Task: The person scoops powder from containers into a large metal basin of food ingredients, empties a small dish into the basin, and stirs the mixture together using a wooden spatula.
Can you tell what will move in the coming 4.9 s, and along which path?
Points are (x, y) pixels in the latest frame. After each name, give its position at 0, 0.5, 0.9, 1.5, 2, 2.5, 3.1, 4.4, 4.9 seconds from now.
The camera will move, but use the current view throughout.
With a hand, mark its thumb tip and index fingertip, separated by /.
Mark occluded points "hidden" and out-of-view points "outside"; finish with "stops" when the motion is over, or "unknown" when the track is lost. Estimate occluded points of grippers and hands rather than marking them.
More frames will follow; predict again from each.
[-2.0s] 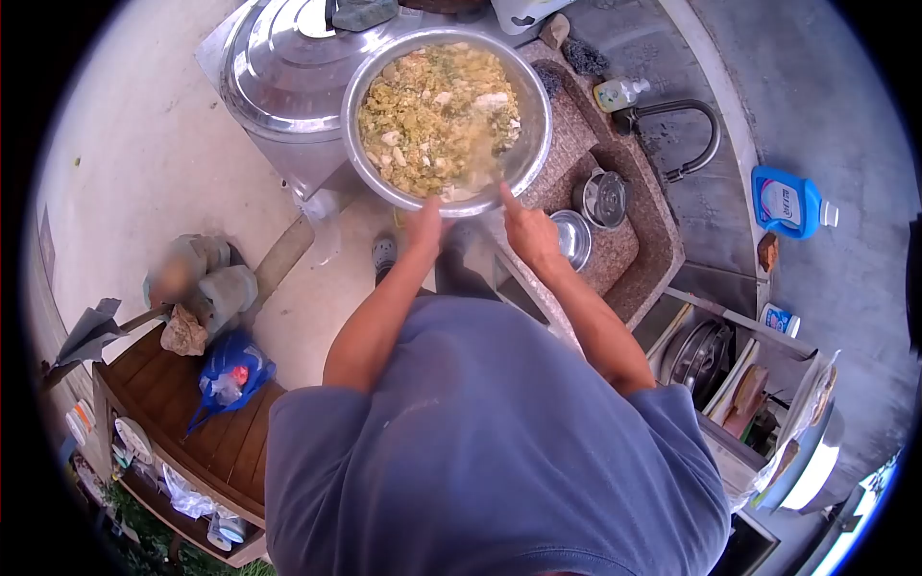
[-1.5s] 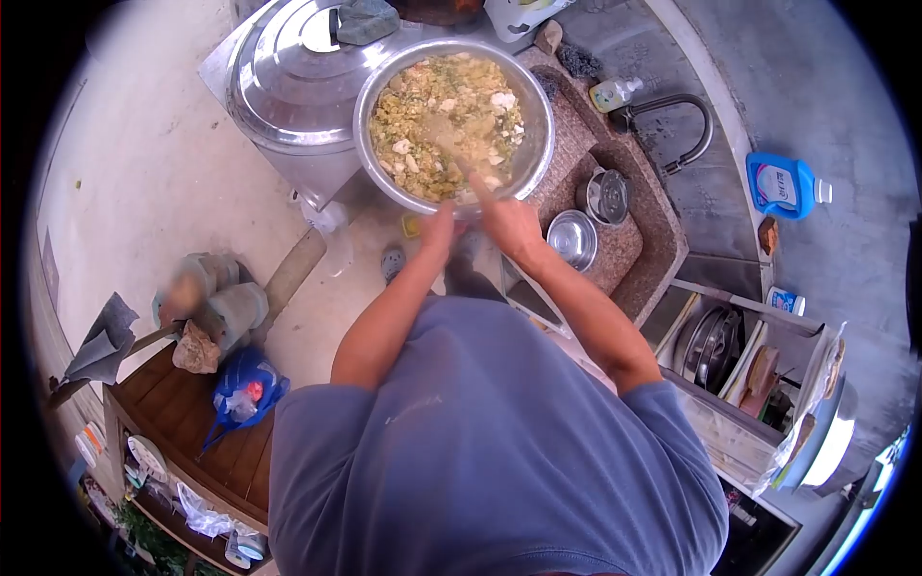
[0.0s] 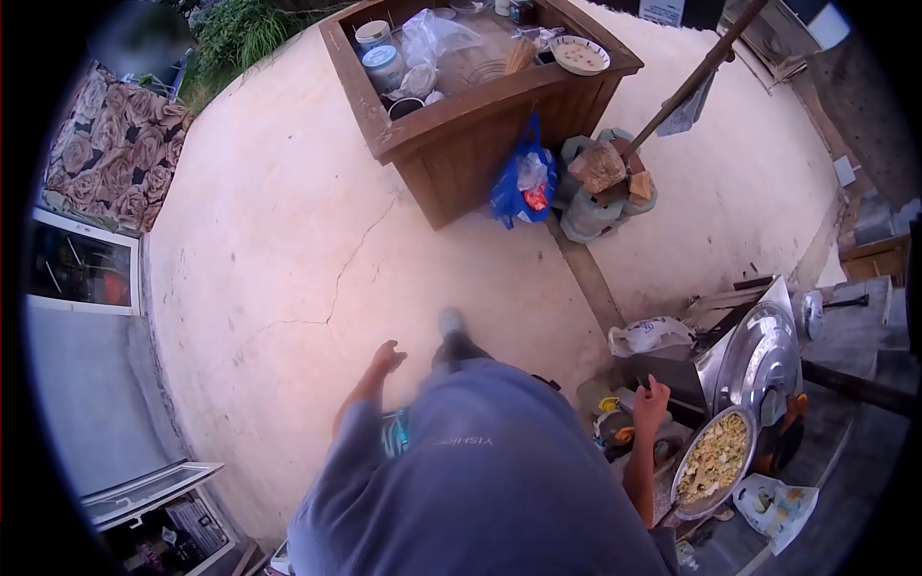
pale blue can with hinged gold lid: (375, 37) (375, 37) (375, 37) (375, 37) (371, 36) (376, 27) outside (531, 457) (651, 482)
left hand: (399, 352)/(391, 342) (350, 300)/(344, 298) (392, 372)/(389, 376) (345, 299)/(341, 309) (303, 244)/(302, 247) (283, 150)/(282, 150) (321, 23)/(361, 20) (548, 403)/(545, 440) (671, 439)/(653, 471)
right hand: (642, 390)/(651, 377) (452, 196)/(449, 183) (383, 85)/(385, 77) (370, 68)/(370, 47) (360, 43)/(371, 19) (363, 27)/(378, 7) outside (493, 512)/(548, 511) (638, 529)/(685, 522)

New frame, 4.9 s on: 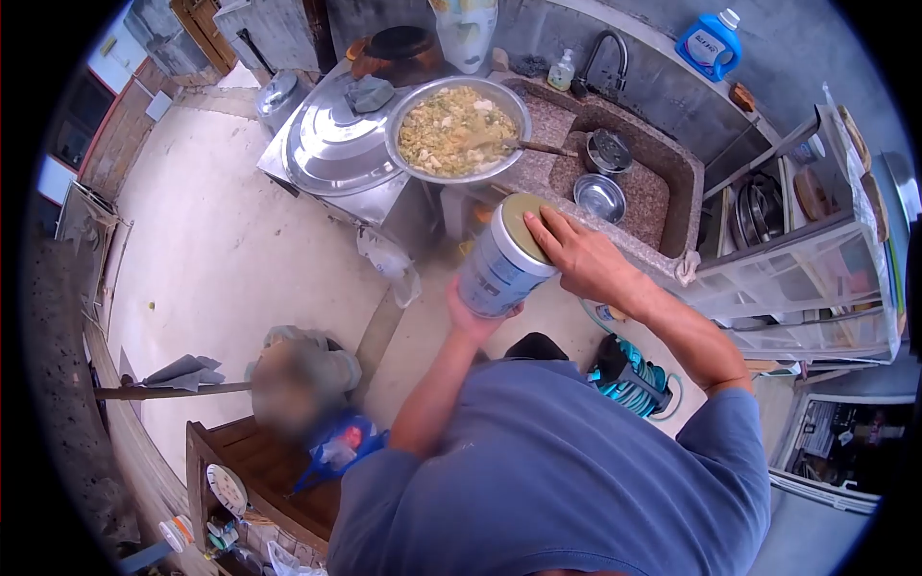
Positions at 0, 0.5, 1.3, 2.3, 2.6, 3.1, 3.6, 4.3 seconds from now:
pale blue can with hinged gold lid: (510, 256) (462, 166) (450, 141) (431, 138) (432, 137) (422, 145) (386, 186) (386, 177)
small blue plastic scoop: hidden hidden (447, 137) hidden hidden (434, 66) (432, 105) (475, 101)
left hand: (455, 271)/(497, 255) (413, 208)/(450, 189) (402, 153)/(425, 138) (383, 155)/(414, 142) (386, 154)/(415, 139) (372, 168)/(403, 152) (348, 220)/(372, 195) (346, 211)/(372, 187)
right hand: (568, 260)/(531, 213) (492, 102)/(467, 80) (462, 49)/(457, 44) (433, 109)/(435, 111) (440, 110)/(440, 106) (458, 69)/(449, 62) (437, 103)/(443, 103) (482, 101)/(486, 100)

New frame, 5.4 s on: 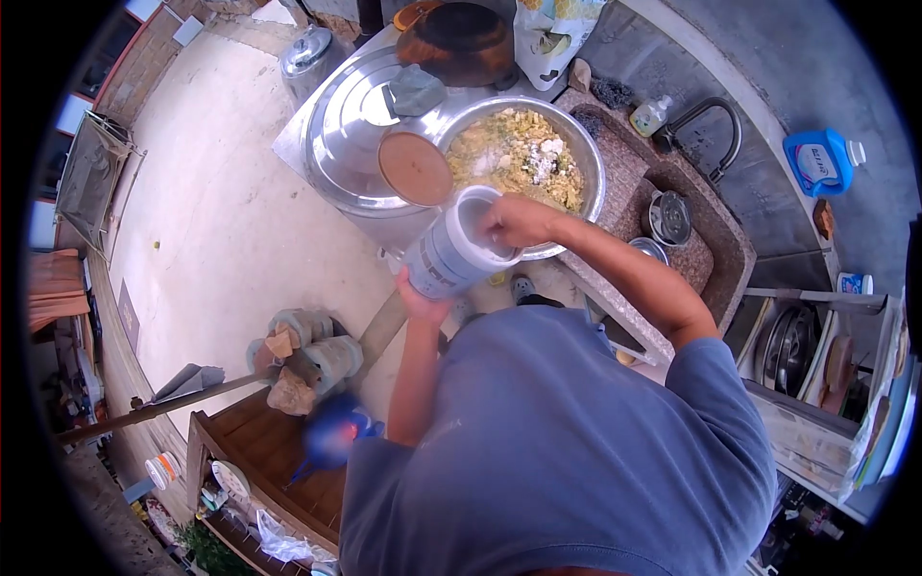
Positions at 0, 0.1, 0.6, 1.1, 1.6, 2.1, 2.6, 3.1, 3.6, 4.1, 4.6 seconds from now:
pale blue can with hinged gold lid: (460, 246) (463, 246) (455, 247) (424, 259) (413, 265) (413, 268) (405, 289) (430, 366) (447, 427) (457, 415) (448, 411)
small blue plastic scoop: (495, 214) (489, 221) (545, 157) (579, 169) (513, 179) (548, 137) (551, 152) (439, 379) (460, 389) (478, 398) (549, 220)
right hand: (492, 240)/(485, 240) (493, 227)/(479, 221) (559, 158)/(551, 153) (591, 171)/(588, 163) (522, 185)/(517, 180) (554, 156)/(544, 150) (555, 166)/(550, 160) (465, 368)/(452, 373) (469, 433)/(468, 434) (499, 386)/(490, 384) (560, 223)/(561, 222)

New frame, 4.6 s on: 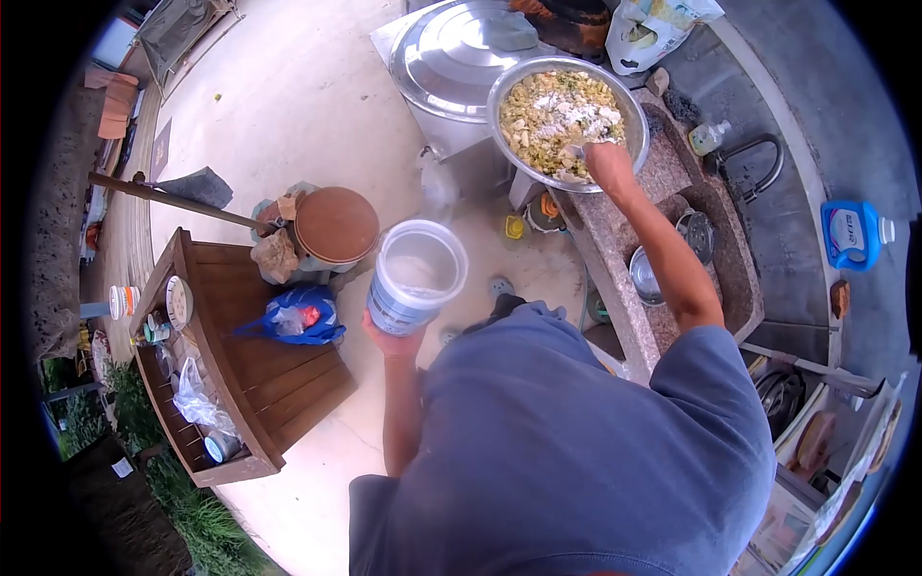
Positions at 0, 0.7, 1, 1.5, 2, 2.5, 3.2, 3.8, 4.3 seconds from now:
pale blue can with hinged gold lid: (415, 278) (368, 337) (340, 390) (309, 457) (299, 476) (282, 528) (225, 500) (177, 459) (202, 431)
small blue plastic scoop: (583, 150) (420, 215) (303, 421) (268, 482) (259, 546) (247, 537) (193, 492) (156, 441) (178, 425)
left hand: (363, 310)/(394, 274) (332, 387)/(345, 348) (319, 435)/(323, 402) (324, 496)/(309, 474) (316, 511)/(305, 492) (307, 541)/(298, 523) (232, 521)/(231, 501) (178, 468)/(179, 456) (202, 432)/(208, 429)
right hand: (592, 155)/(593, 158) (435, 206)/(428, 203) (306, 412)/(299, 413) (257, 474)/(256, 474) (248, 541)/(250, 542) (238, 532)/(239, 531) (192, 490)/(190, 487) (158, 442)/(156, 440) (181, 426)/(179, 424)

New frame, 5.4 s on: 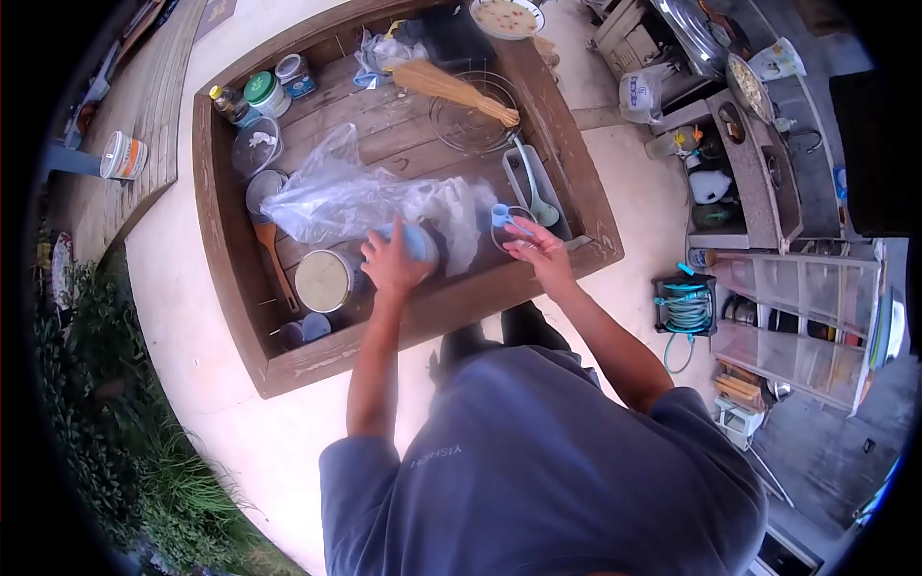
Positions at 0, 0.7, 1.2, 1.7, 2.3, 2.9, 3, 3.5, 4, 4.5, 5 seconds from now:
small blue plastic scoop: (506, 220) (642, 221) (736, 257) (757, 256) (801, 206) (797, 187) (799, 188) (797, 186) (804, 147) (802, 101) (780, 93)
white plastic jar: (412, 252) (571, 230) (708, 260) (736, 245) (788, 193) (788, 181) (789, 181) (778, 181) (782, 156) (763, 115) (745, 106)
round light blue jar lid: (408, 243) (567, 224) (718, 256) (751, 238) (798, 188) (797, 177) (799, 176) (779, 154) hidden hidden hidden
left hand: (424, 264)/(400, 214) (587, 265)/(595, 189) (718, 284)/(739, 245) (750, 255)/(766, 239) (795, 195)/(807, 194) (800, 184)/(806, 177) (803, 184)/(808, 173) (791, 151)/(779, 152) (776, 127)/(779, 149) (761, 87)/(770, 102) (746, 81)/(744, 89)
right hand: (518, 243)/(516, 217) (646, 253)/(645, 223) (735, 281)/(727, 259) (761, 258)/(745, 259) (801, 203)/(795, 208) (800, 187)/(793, 191) (801, 187)/(794, 191) (791, 186)/(796, 188) (803, 156)/(804, 150) (805, 111)/(803, 105) (785, 104)/(783, 100)

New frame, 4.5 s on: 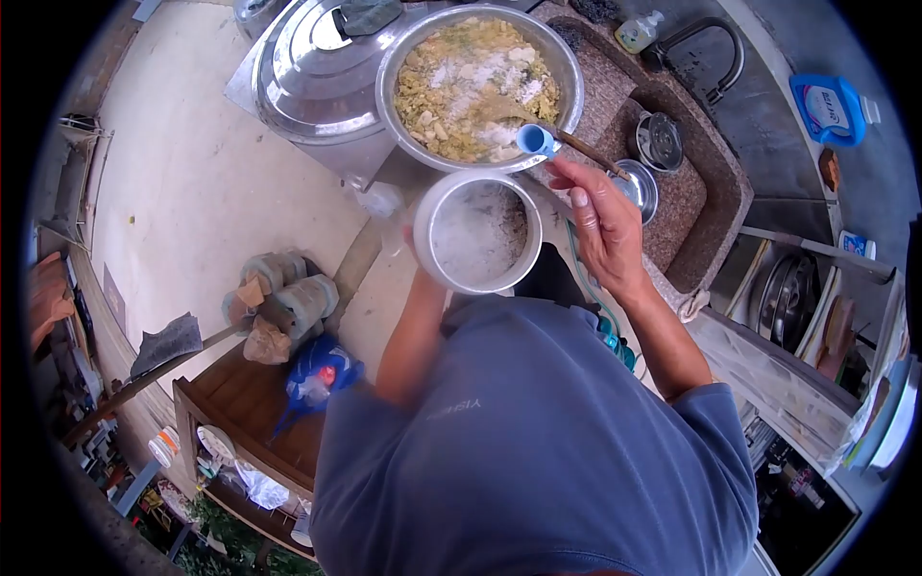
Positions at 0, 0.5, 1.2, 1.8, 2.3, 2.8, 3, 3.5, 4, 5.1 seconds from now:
small blue plastic scoop: (540, 144) (438, 203) (454, 163) (487, 50) (469, 48) (461, 70) (510, 49) (557, 86) (493, 111) (371, 260)
white plastic jar: (477, 232) (441, 216) (433, 191) (410, 209) (392, 225) (388, 229) (386, 231) (385, 239) (386, 255) (400, 326)
left hand: (396, 223)/(472, 185) (366, 235)/(405, 197) (367, 224)/(398, 185) unknown
right hand: (565, 196)/(553, 165) (475, 225)/(463, 221) (469, 153)/(454, 159) (505, 42)/(495, 44) (479, 35)/(478, 37) (471, 57)/(469, 59) (516, 45)/(514, 46) (570, 88)/(566, 86) (519, 121)/(505, 113) (404, 242)/(387, 238)

